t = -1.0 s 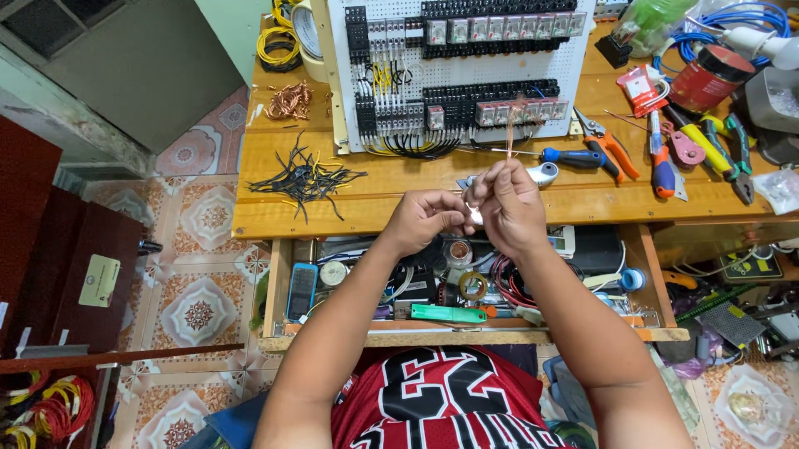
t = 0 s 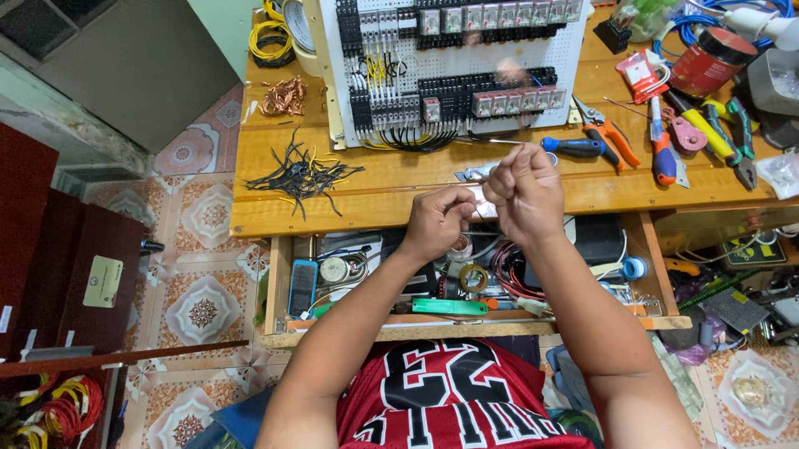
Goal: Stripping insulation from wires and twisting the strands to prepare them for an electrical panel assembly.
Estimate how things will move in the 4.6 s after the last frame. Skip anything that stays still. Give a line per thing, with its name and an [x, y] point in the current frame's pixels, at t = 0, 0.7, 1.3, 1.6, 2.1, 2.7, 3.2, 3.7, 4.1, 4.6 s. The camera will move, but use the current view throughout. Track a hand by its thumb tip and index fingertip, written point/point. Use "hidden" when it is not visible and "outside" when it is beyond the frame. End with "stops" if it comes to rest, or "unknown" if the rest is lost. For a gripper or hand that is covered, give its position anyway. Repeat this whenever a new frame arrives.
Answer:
stranded copper wire: [517, 140] [533, 127] [520, 130] [530, 130] [539, 125] [544, 124] [538, 117] [514, 70] [511, 70] [508, 79]
thin black insulation strip: hidden hidden hidden [491, 240] hidden hidden hidden [582, 203] [581, 194] [463, 168]
left hand: [473, 202]/[478, 210] [493, 208]/[491, 202] [487, 209]/[481, 220] [491, 212]/[488, 223] [496, 206]/[497, 213] [478, 198]/[485, 196] [475, 191]/[472, 198] [451, 200]/[457, 199] [456, 191]/[453, 205] [431, 161]/[428, 166]
right hand: [526, 150]/[510, 161] [538, 140]/[516, 148] [522, 138]/[508, 147] [533, 132]/[518, 142] [540, 125]/[525, 135] [548, 128]/[532, 135] [541, 114]/[527, 123] [509, 76]/[498, 92] [527, 40]/[512, 57] [546, 38]/[524, 47]

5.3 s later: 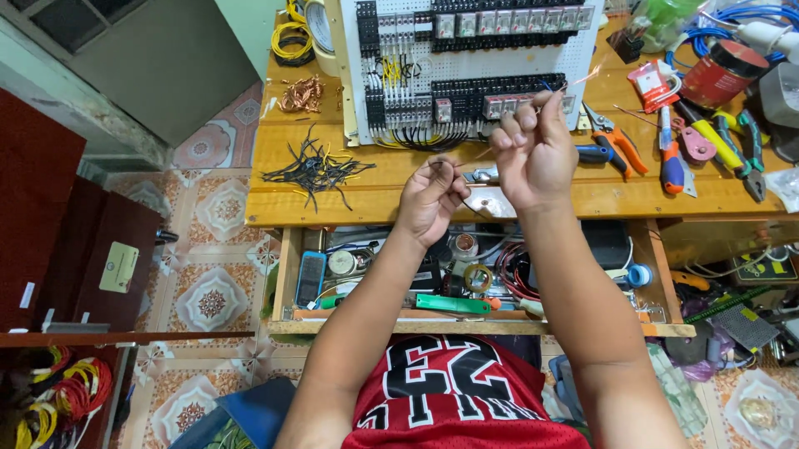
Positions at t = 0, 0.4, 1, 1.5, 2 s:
stranded copper wire: [518, 125] [483, 147] [457, 135] [431, 170] [424, 178]
thin black insulation strip: [464, 203] [455, 205] [444, 202] [436, 197] hidden
left hand: [449, 165]/[453, 163] [438, 157]/[439, 157] [412, 145]/[410, 149] [429, 154]/[430, 157] [420, 159]/[414, 168]
right hand: [560, 97]/[540, 99] [532, 134]/[506, 121] [507, 183]/[479, 176] [439, 172]/[444, 165] [426, 191]/[443, 199]

